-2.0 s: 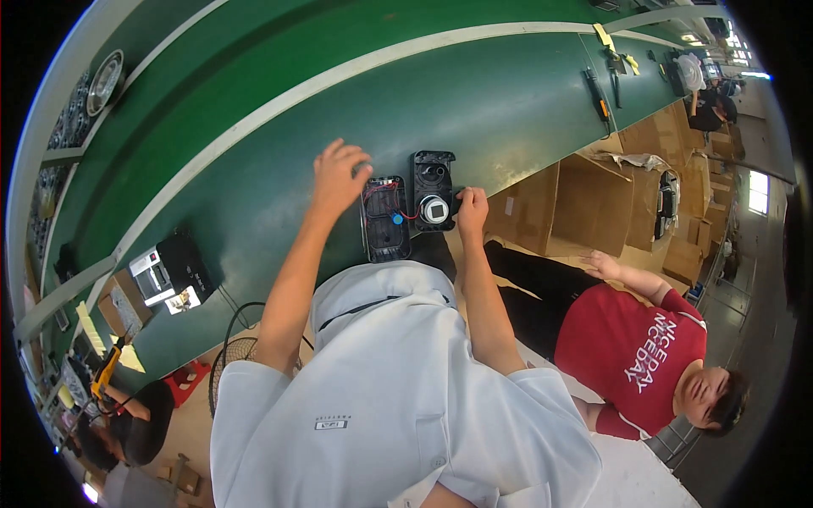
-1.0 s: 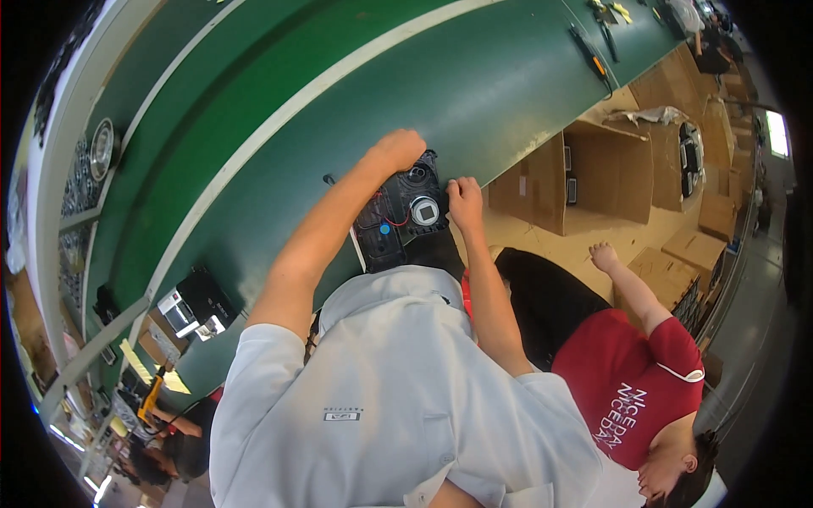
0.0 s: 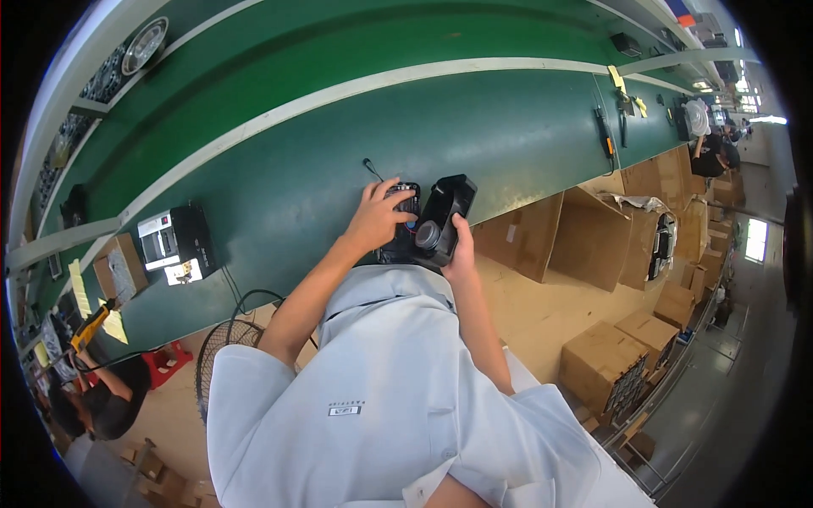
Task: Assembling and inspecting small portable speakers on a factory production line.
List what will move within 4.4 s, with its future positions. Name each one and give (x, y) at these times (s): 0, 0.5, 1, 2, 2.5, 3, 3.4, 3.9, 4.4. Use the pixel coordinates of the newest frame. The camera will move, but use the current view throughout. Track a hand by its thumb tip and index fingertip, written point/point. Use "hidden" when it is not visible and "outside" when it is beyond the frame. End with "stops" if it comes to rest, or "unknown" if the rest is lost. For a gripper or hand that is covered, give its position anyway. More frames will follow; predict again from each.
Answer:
black portable solar speaker with strap: (423, 222) (424, 206) (420, 196) (419, 197) (418, 195) (418, 195) (416, 196) stops
left hand: (395, 215)/(411, 216) (410, 199)/(418, 193) (404, 191)/(401, 174) (405, 195)/(388, 162) (379, 175)/(383, 158) (384, 171)/(388, 168) (383, 177)/(383, 175) stops
right hand: (455, 213)/(444, 205) (439, 200)/(461, 187) (416, 203)/(455, 175) (403, 209)/(439, 169) (404, 212)/(435, 170) (402, 212)/(434, 169) (395, 196)/(413, 158) (394, 179)/(409, 156) (391, 179)/(403, 168)

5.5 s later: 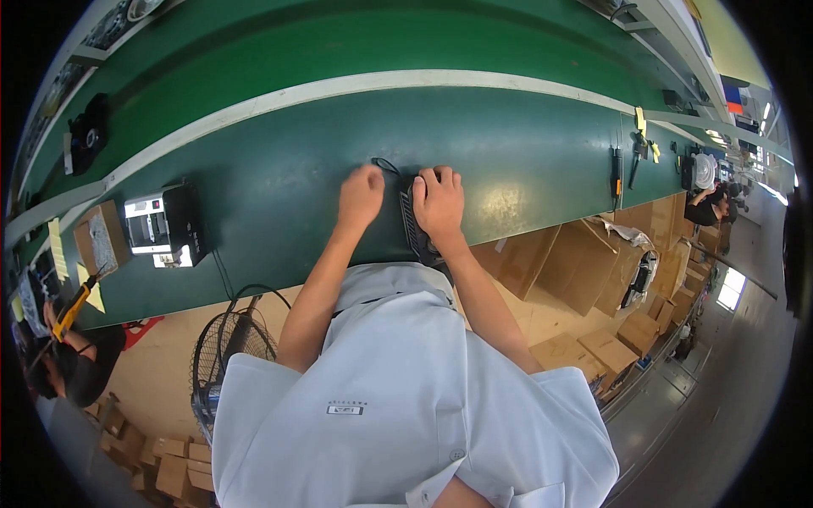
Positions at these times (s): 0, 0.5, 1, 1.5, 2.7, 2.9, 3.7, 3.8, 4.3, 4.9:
black portable solar speaker with strap: (424, 220) (418, 222) (416, 225) (407, 232) (451, 331) (452, 331) (448, 325) (450, 321) (452, 313) (414, 237)
left hand: (380, 176)/(380, 174) (414, 204)/(399, 191) (420, 222)/(404, 197) (426, 237)/(407, 207) (426, 376)/(472, 315) (425, 375)/(473, 322) (421, 362)/(465, 314) (424, 359)/(465, 308) (429, 351)/(467, 281) (421, 216)/(402, 183)
right hand: (420, 180)/(424, 175) (435, 179)/(438, 181) (449, 192)/(446, 197) (429, 229)/(442, 213) (451, 376)/(494, 325) (449, 380)/(493, 328) (445, 373)/(482, 318) (449, 372)/(483, 314) (454, 365)/(488, 299) (436, 245)/(434, 215)

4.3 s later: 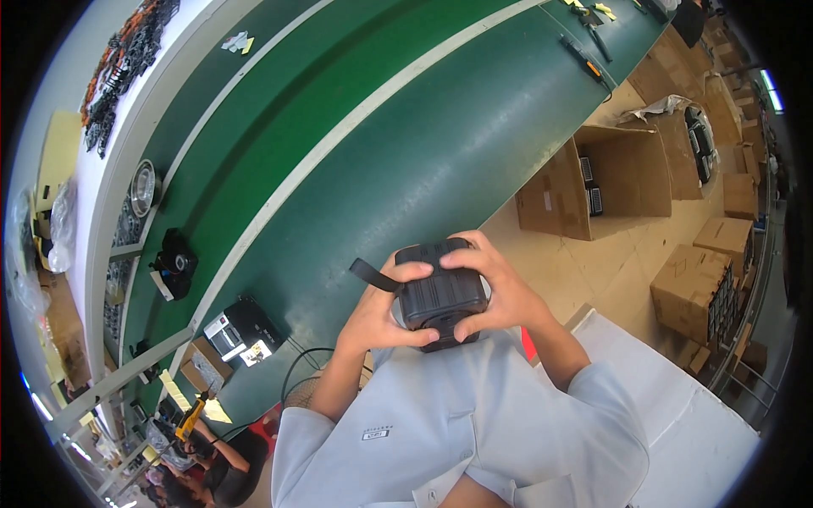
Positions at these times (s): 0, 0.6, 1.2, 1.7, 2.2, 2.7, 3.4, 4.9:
black portable solar speaker with strap: (441, 293) (419, 202) (325, 143) (271, 112) stops
black portable solar speaker with strap: (173, 264) (173, 264) (173, 264) (170, 266) (194, 257) (330, 213) (392, 214) (364, 237)
left hand: (437, 338)/(423, 258) (403, 226)/(386, 210) (337, 264)/(328, 264) (202, 263)/(198, 266) (206, 243)/(206, 244) (365, 234)/(362, 242) (380, 237)/(382, 220) (364, 224)/(359, 210)
right hand: (455, 342)/(443, 263) (427, 242)/(429, 218) (308, 101)/(303, 87) (362, 103)/(360, 84) (414, 199)/(413, 197) (370, 174)/(347, 200) (414, 180)/(405, 185) (407, 220)/(424, 189)

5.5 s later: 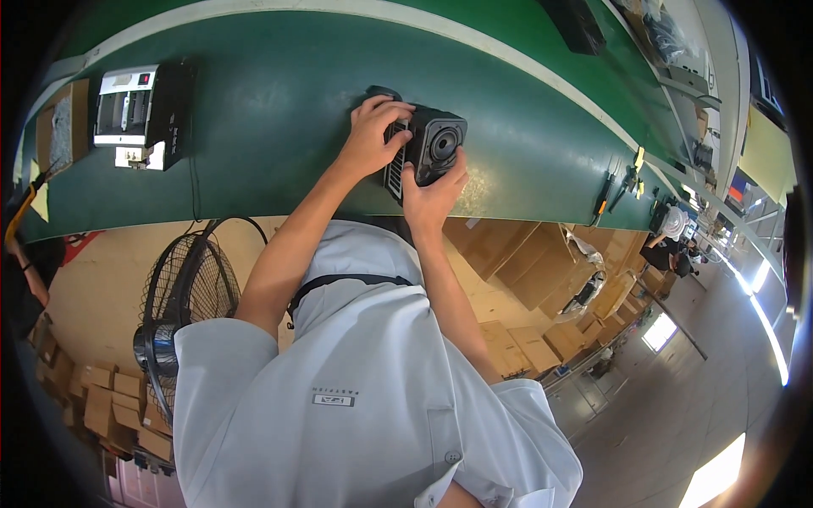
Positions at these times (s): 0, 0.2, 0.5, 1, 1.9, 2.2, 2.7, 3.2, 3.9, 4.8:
black portable solar speaker with strap: (423, 152) (422, 152) (423, 151) (423, 151) (428, 146) (426, 145) (424, 156) (433, 147) (430, 144) (465, 170)
left hand: (405, 137)/(408, 121) (406, 138)/(408, 120) (405, 140)/(402, 117) (407, 142)/(403, 118) (396, 114)/(399, 112) (396, 116)/(397, 111) (370, 123)/(355, 110) (409, 160)/(378, 144) (396, 102)/(385, 110) (477, 158)/(454, 107)
right hand: (410, 168)/(463, 148) (406, 165)/(461, 149) (401, 165)/(460, 148) (399, 166)/(462, 147) (399, 170)/(461, 143) (396, 175)/(453, 145) (424, 153)/(458, 131) (483, 159)/(477, 158) (485, 137)/(468, 142) (485, 174)/(486, 139)

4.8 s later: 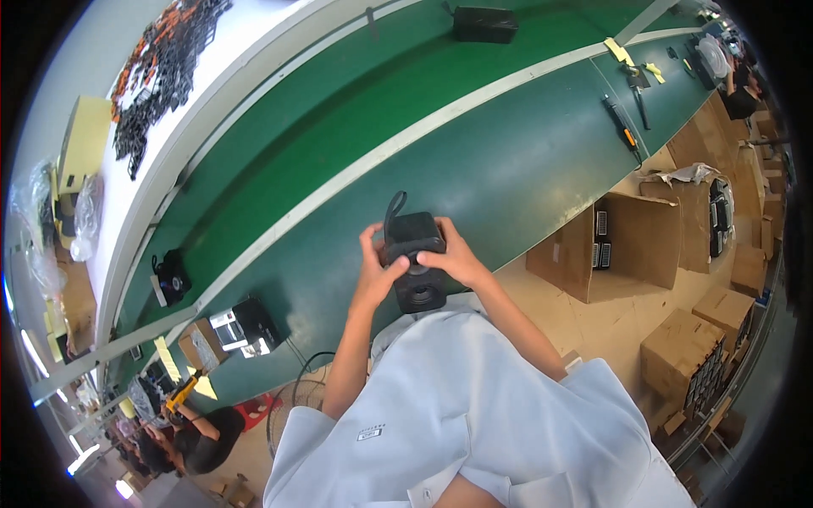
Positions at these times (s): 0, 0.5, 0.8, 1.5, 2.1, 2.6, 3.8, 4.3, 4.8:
black portable solar speaker with strap: (415, 260) (421, 325) (419, 334) (422, 333) (418, 316) (417, 315) (428, 319) (430, 301) (430, 293)
left hand: (405, 251)/(380, 226) (426, 364)/(404, 302) (430, 372)/(401, 315) (431, 373)/(414, 336) (428, 355)/(404, 309) (430, 352)/(401, 308) (434, 358)/(427, 316) (436, 336)/(384, 276) (418, 310)/(402, 250)
right hand: (417, 257)/(427, 220) (443, 358)/(413, 299) (441, 368)/(409, 314) (448, 375)/(416, 330) (442, 355)/(411, 302) (443, 353)/(412, 301) (450, 355)/(431, 270) (446, 332)/(433, 243) (449, 281)/(442, 219)

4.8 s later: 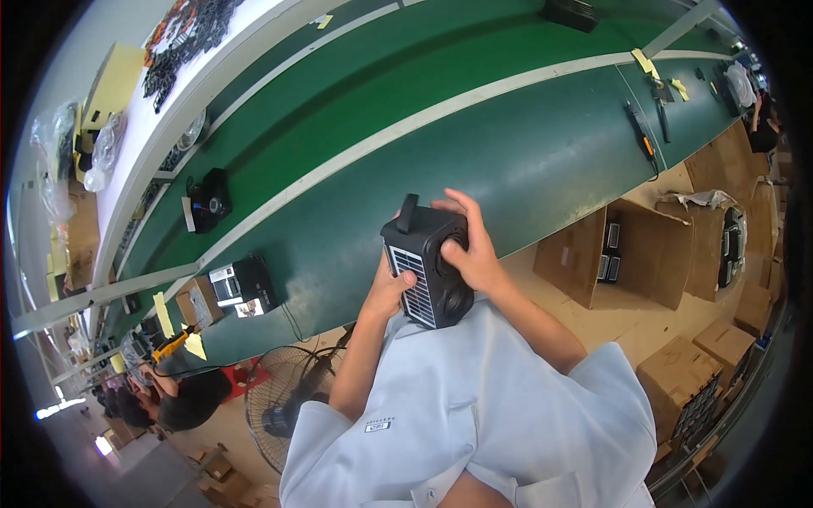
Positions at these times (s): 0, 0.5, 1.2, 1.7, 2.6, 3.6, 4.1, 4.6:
black portable solar speaker with strap: (427, 263) (416, 270) (421, 270) (423, 270) (415, 274) (419, 279) (434, 263) (416, 217)
left hand: (412, 275)/(406, 222) (412, 291)/(392, 224) (412, 281)/(396, 219) (417, 283)/(394, 220) (418, 301)/(381, 230) (421, 303)/(386, 228) (443, 284)/(402, 231) (403, 233)/(415, 234)
right hand: (445, 247)/(447, 191) (417, 295)/(437, 221) (425, 283)/(439, 215) (429, 281)/(441, 214) (427, 298)/(433, 221) (429, 307)/(435, 214) (445, 271)/(450, 218) (421, 213)/(427, 200)

